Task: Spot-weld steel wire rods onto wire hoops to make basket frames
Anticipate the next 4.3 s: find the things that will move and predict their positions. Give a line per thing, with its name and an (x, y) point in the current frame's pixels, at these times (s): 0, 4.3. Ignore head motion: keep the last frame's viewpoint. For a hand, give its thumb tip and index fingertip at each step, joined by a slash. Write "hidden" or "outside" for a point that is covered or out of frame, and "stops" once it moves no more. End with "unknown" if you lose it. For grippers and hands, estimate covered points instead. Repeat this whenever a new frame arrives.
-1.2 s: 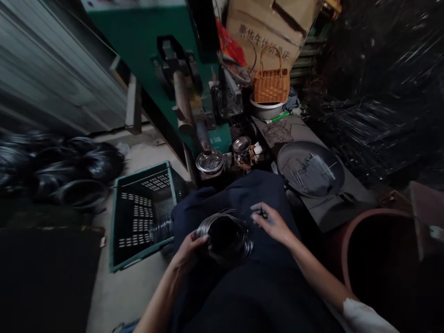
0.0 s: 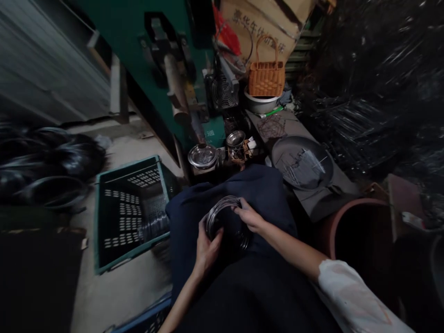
left hand: (223, 228)/(211, 215) (199, 240)/(202, 240)
right hand: (233, 206)/(232, 203) (291, 170)/(294, 171)

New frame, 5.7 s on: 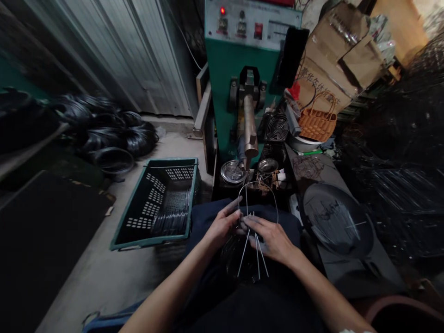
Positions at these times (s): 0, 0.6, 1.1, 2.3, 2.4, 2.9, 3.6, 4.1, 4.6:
steel wire hoop: (258, 205) (260, 201) (261, 194) (250, 165) (250, 162) (248, 159) (248, 158) (244, 188) (244, 197)
bunch of thin steel rods: (253, 248) (256, 241) (257, 234) (268, 202) (268, 196) (267, 192) (267, 189) (287, 178) (263, 209)
left hand: (241, 212)/(240, 198) (244, 205)/(244, 193) (246, 200)/(244, 188) (240, 165)/(238, 157) (239, 161)/(237, 154) (243, 159)/(240, 159) (244, 157)/(240, 158) (237, 185)/(234, 186) (236, 189)/(230, 194)
right hand: (254, 239)/(243, 219) (256, 233)/(246, 214) (256, 225)/(247, 208) (255, 186)/(254, 185) (256, 181)/(254, 179) (254, 177)/(251, 177) (253, 174)/(252, 176) (279, 188)/(281, 187) (263, 222)/(262, 214)

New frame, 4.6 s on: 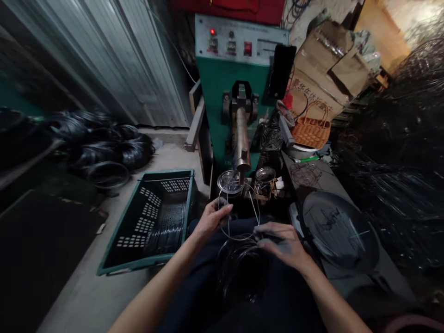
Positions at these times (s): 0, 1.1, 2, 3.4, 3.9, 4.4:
steel wire hoop: (239, 213) (236, 225) (237, 218) (228, 170) (214, 179) hidden
bunch of thin steel rods: (260, 227) (269, 265) (273, 253) (257, 193) (286, 211) (285, 226)
left hand: (231, 205)/(226, 209) (230, 219)/(222, 223) (229, 210)/(223, 215) (224, 165)/(219, 169) (210, 177)/(205, 180) (231, 246)/(224, 244)
right hand: (261, 241)/(259, 232) (252, 254)/(244, 245) (255, 244)/(246, 235) (247, 181)/(244, 176) (278, 210)/(276, 210) (287, 225)/(290, 226)

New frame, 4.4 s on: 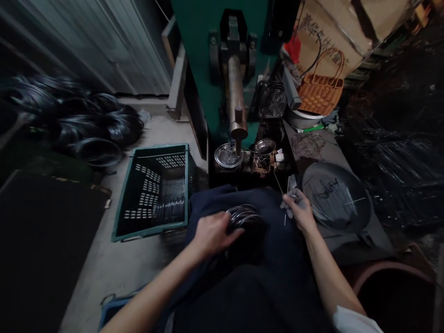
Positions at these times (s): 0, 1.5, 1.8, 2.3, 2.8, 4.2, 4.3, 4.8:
steel wire hoop: hidden (254, 193) (255, 191) (256, 187) (255, 183) (242, 139) stops
bunch of thin steel rods: (283, 196) (255, 230) (256, 228) (257, 223) (258, 219) hidden hidden hidden
left hand: (229, 215)/(223, 214) (237, 200)/(236, 187) (237, 198)/(237, 185) (238, 194)/(238, 182) (237, 189)/(237, 177) (231, 142)/(228, 135) stops
right hand: (286, 195)/(288, 196) (245, 227)/(235, 215) (247, 222)/(237, 211) (251, 217)/(240, 205) (252, 213)/(239, 203) (246, 160)/(248, 162) stops

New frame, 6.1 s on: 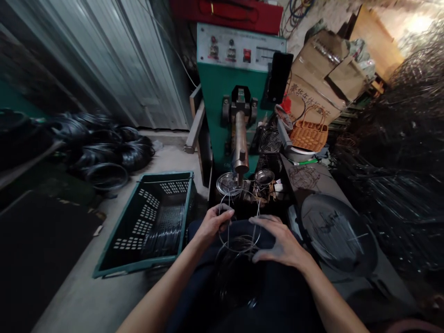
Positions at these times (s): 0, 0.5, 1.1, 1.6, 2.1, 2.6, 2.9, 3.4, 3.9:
steel wire hoop: (239, 222) (235, 229) (233, 227) (232, 222) (230, 215) (229, 191) (228, 176) stops
left hand: (233, 211)/(230, 214) (229, 218)/(225, 223) (228, 216)/(223, 221) (227, 211)/(223, 215) (225, 204)/(221, 209) (226, 186)/(221, 188) (224, 169)/(221, 173) stops
right hand: (258, 253)/(255, 223) (250, 263)/(244, 225) (249, 259)/(241, 222) (248, 253)/(239, 216) (248, 243)/(237, 210) (249, 203)/(248, 185) (240, 173)/(242, 176) (236, 173)/(241, 174) (237, 171)/(240, 173)

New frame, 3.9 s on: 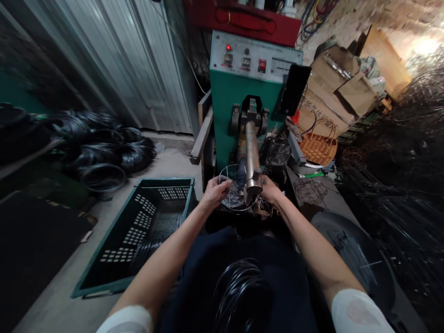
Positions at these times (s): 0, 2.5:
left hand: (233, 181)/(228, 184) (221, 327)/outside
right hand: (245, 186)/(248, 188) (335, 265)/(337, 266)

